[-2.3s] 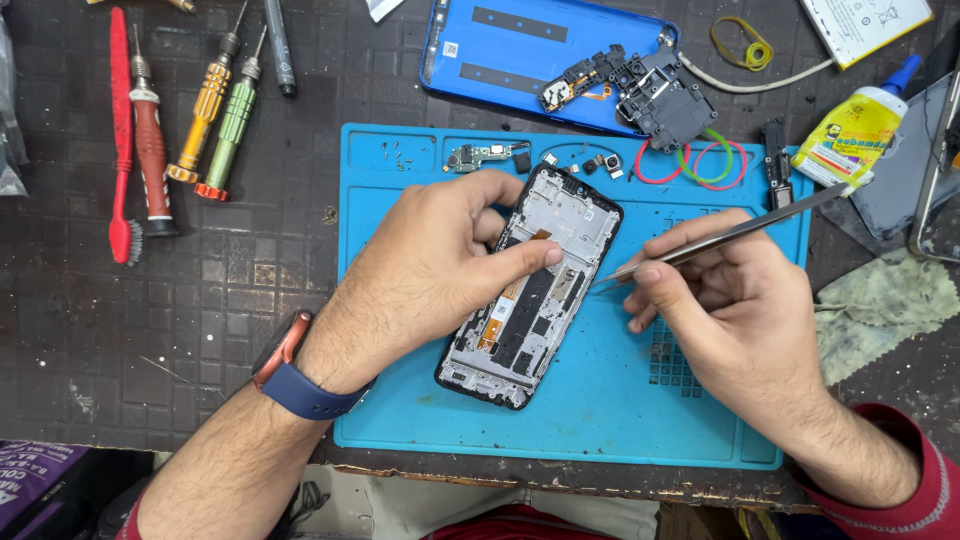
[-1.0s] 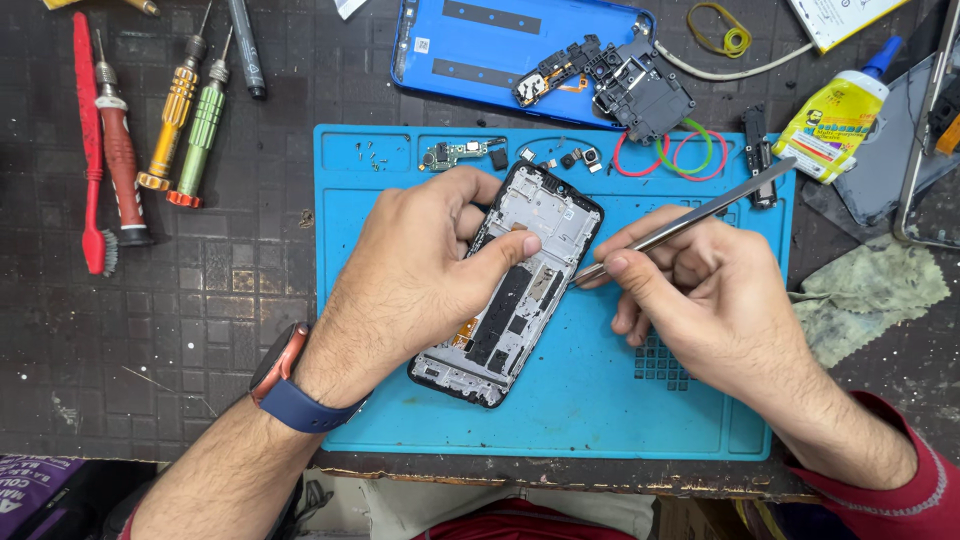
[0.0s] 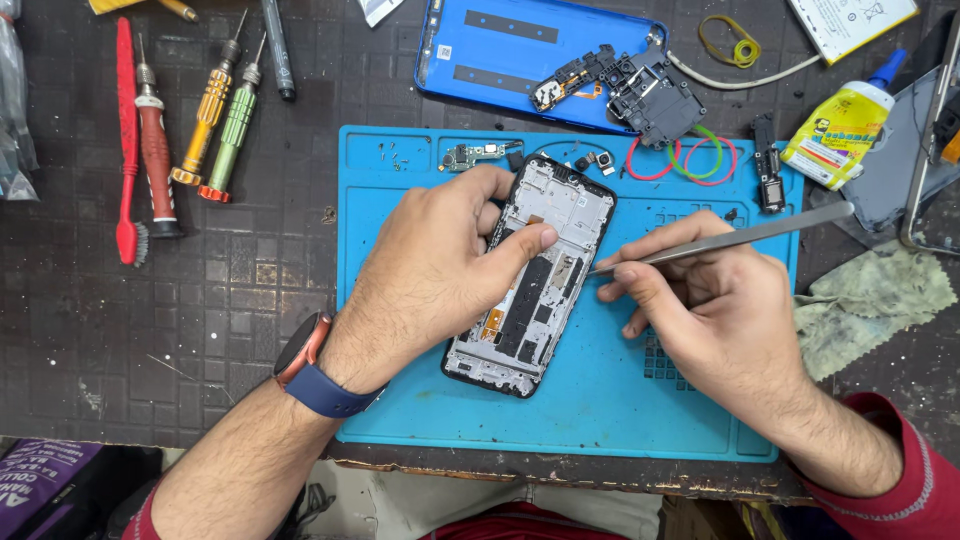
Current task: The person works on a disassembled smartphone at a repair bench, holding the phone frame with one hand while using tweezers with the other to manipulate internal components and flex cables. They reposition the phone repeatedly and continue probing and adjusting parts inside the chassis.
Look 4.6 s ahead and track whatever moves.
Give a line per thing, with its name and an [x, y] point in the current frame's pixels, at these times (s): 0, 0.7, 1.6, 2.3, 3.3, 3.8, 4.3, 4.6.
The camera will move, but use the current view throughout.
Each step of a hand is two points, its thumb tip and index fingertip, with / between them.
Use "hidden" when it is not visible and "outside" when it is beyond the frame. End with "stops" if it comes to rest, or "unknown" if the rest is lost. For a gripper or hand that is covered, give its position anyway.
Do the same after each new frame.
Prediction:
smartphone chassis with orange flex cable: [530, 276] [530, 278] [526, 249] [527, 245] [533, 249] [532, 249] [535, 258] [526, 280]
metal tweezers: [720, 241] [615, 387] [717, 329] [691, 297] [690, 285] [694, 281] [699, 284] [702, 298]
left hand: [549, 231]/[521, 200] [544, 237]/[508, 205] [523, 201]/[494, 189] [529, 201]/[482, 191] [539, 208]/[491, 186] [538, 209]/[492, 190] [542, 211]/[500, 186] [530, 232]/[504, 179]
right hand: [625, 273]/[628, 258] [590, 317]/[601, 303] [597, 337]/[626, 306] [609, 336]/[614, 312] [613, 328]/[620, 334] [621, 323]/[624, 322] [620, 326]/[621, 327] [622, 343]/[631, 320]

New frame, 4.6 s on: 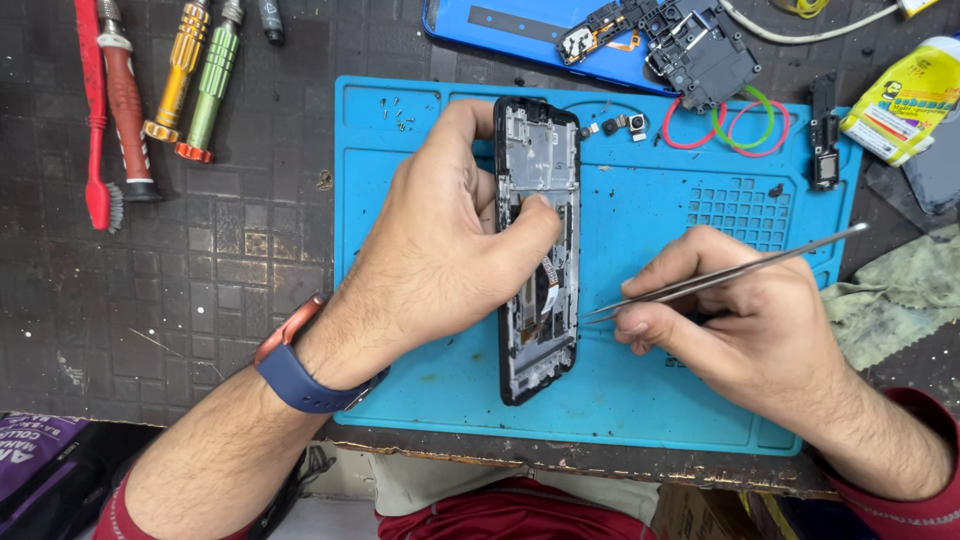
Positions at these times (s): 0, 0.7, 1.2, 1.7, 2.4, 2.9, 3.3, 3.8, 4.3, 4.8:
smartphone chassis with orange flex cable: [537, 251] [534, 257] [535, 258] [534, 256] [530, 256] [527, 238] [538, 259] [553, 257] stops
metal tweezers: [723, 274] [709, 272] [715, 277] [706, 279] [698, 275] [673, 352] [627, 378] [611, 387] [644, 350] [633, 369]
left hand: [545, 198]/[516, 138] [548, 206]/[548, 103] [550, 208]/[549, 102] [550, 210]/[549, 104] [546, 210]/[549, 105] [527, 188]/[551, 108] [546, 204]/[573, 125] [563, 205]/[579, 118] [572, 209]/[592, 113] [564, 207]/[578, 110]
right hand: [634, 319]/[645, 296] [638, 306]/[636, 317] [634, 304]/[634, 310] [623, 303]/[626, 330] [625, 297]/[631, 312] [618, 326]/[610, 290] [610, 348]/[578, 329] [612, 352]/[589, 341] [645, 357]/[608, 329] [623, 347]/[590, 328]

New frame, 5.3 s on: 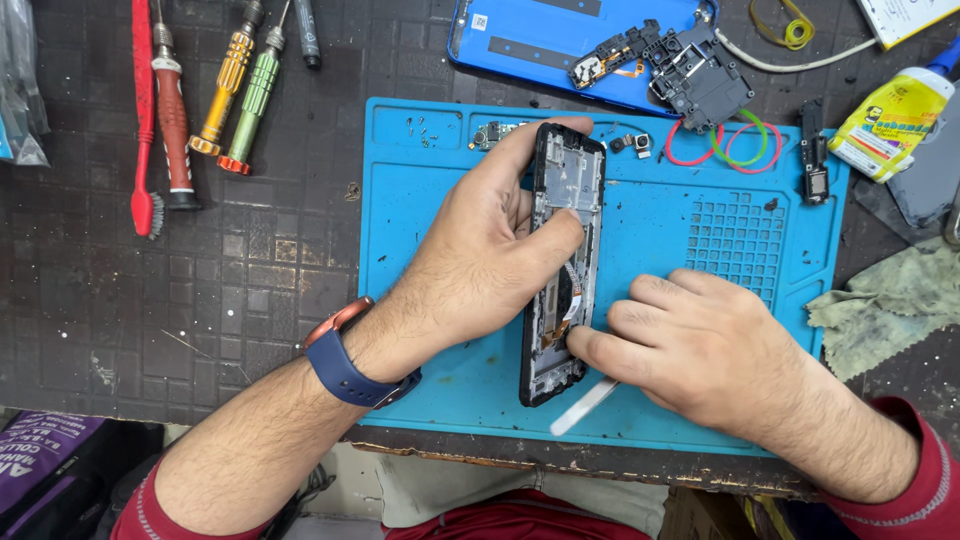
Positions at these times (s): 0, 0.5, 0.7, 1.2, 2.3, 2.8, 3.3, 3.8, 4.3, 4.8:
smartphone chassis with orange flex cable: [562, 264] [560, 265] [559, 264] [553, 252] [559, 288] stops
metal tweezers: [618, 378] [671, 348] [679, 351] [697, 333] [728, 298] [711, 284] [698, 291] [665, 304] [669, 285] [743, 257]
left hand: [578, 218]/[588, 131] [575, 220]/[584, 130] [573, 214]/[575, 126] [549, 176]/[540, 117] [639, 313]/[623, 322] unknown
right hand: [617, 363]/[580, 335] [659, 329]/[641, 307] [648, 322]/[649, 314] [649, 318]/[672, 304] [684, 287]/[699, 274] [668, 278]/[689, 261] [651, 283]/[672, 264] [631, 300]/[650, 277] [654, 288]/[685, 259] [714, 264]/[719, 251]

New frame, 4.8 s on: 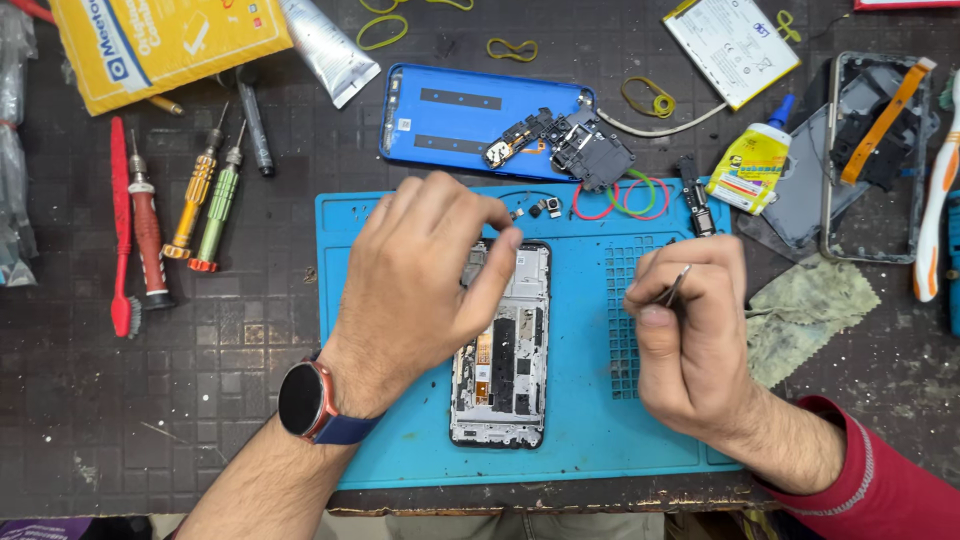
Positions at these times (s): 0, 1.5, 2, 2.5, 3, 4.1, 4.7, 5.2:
metal tweezers: [670, 293] [624, 275] [619, 281] [620, 284] [630, 298] [709, 303] [747, 242] [688, 264]
left hand: [510, 240]/[493, 230] [463, 235]/[475, 237] [462, 237]/[472, 236] [467, 241]/[473, 237] [509, 239]/[519, 227] [492, 317]/[438, 293] [475, 317]/[454, 304] [537, 315]/[541, 296]
right hand: [648, 301]/[649, 289] [612, 284]/[627, 261] [606, 287]/[626, 271] [606, 288]/[628, 275] [615, 304]/[645, 295] [691, 290]/[696, 269] [649, 256]/[667, 242] [625, 285]/[648, 268]

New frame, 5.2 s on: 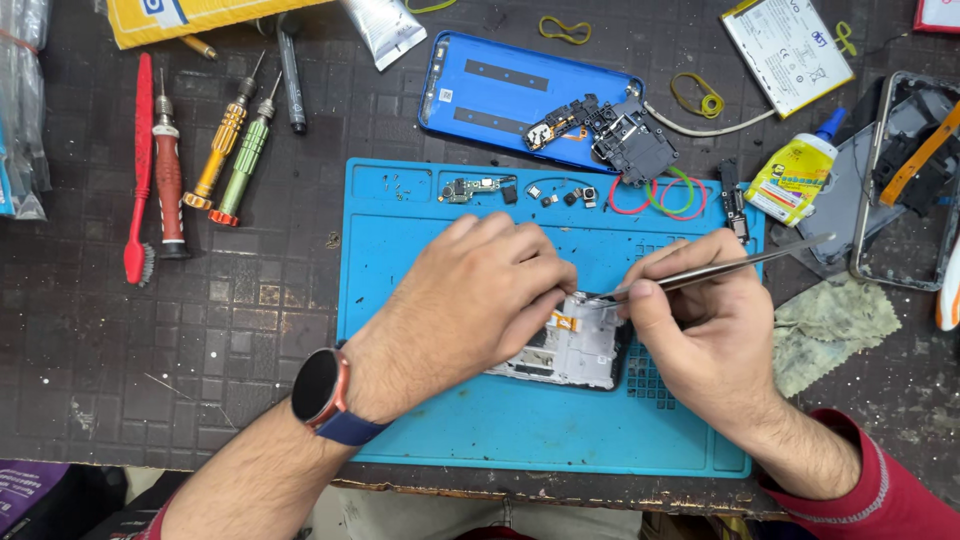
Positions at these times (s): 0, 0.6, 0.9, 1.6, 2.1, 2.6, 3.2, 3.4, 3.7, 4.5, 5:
metal tweezers: [708, 270] [695, 276] [688, 265] [702, 271] [695, 281] [693, 265] [676, 254] [686, 258] [687, 266] [711, 245] [705, 272]
left hand: [552, 305]/[558, 286] [558, 311]/[555, 297] [560, 313]/[555, 298] [559, 322]/[553, 309] [556, 319]/[550, 307] [562, 321]/[558, 309] [557, 322]/[554, 310] [558, 321]/[552, 309] [559, 322]/[552, 310] [557, 321]/[553, 309] [567, 315]/[568, 294]
right hand: [641, 285]/[666, 270] [621, 289]/[635, 292] [622, 285]/[636, 291] [625, 299]/[632, 294] [625, 310]/[630, 290] [622, 297]/[629, 296] [617, 291]/[624, 292] [619, 295]/[624, 291] [617, 305]/[621, 294] [638, 284]/[644, 278] [633, 294]/[634, 283]

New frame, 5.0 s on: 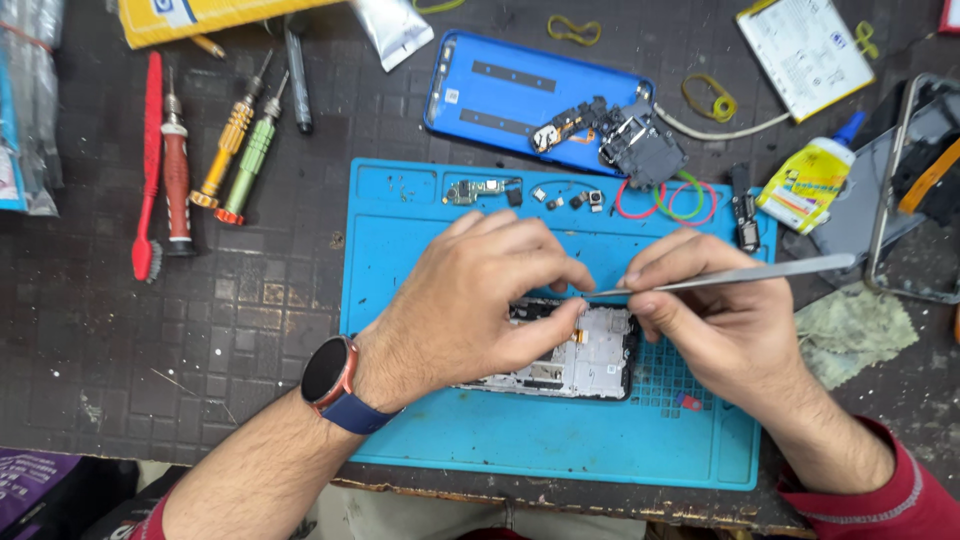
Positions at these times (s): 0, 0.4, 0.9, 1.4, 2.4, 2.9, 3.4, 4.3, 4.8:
metal tweezers: [717, 278] [687, 270] [690, 264] [686, 257] [706, 253] [694, 257] [689, 259] [682, 270] [678, 275]
left hand: [574, 318]/[576, 297] [569, 300]/[561, 287] [556, 293]/[545, 280] [545, 260]/[529, 261] [467, 173]/[449, 128] [553, 315]/[549, 271] [555, 317]/[551, 298] [552, 304]/[542, 289] [547, 308]/[536, 295]
right hand: [642, 298]/[644, 287] [629, 289]/[628, 275] [637, 280]/[633, 268] [634, 278]/[629, 266] [643, 281]/[643, 265] [634, 286]/[635, 268] [630, 288]/[628, 271] [623, 301]/[624, 280] [620, 306]/[627, 281]

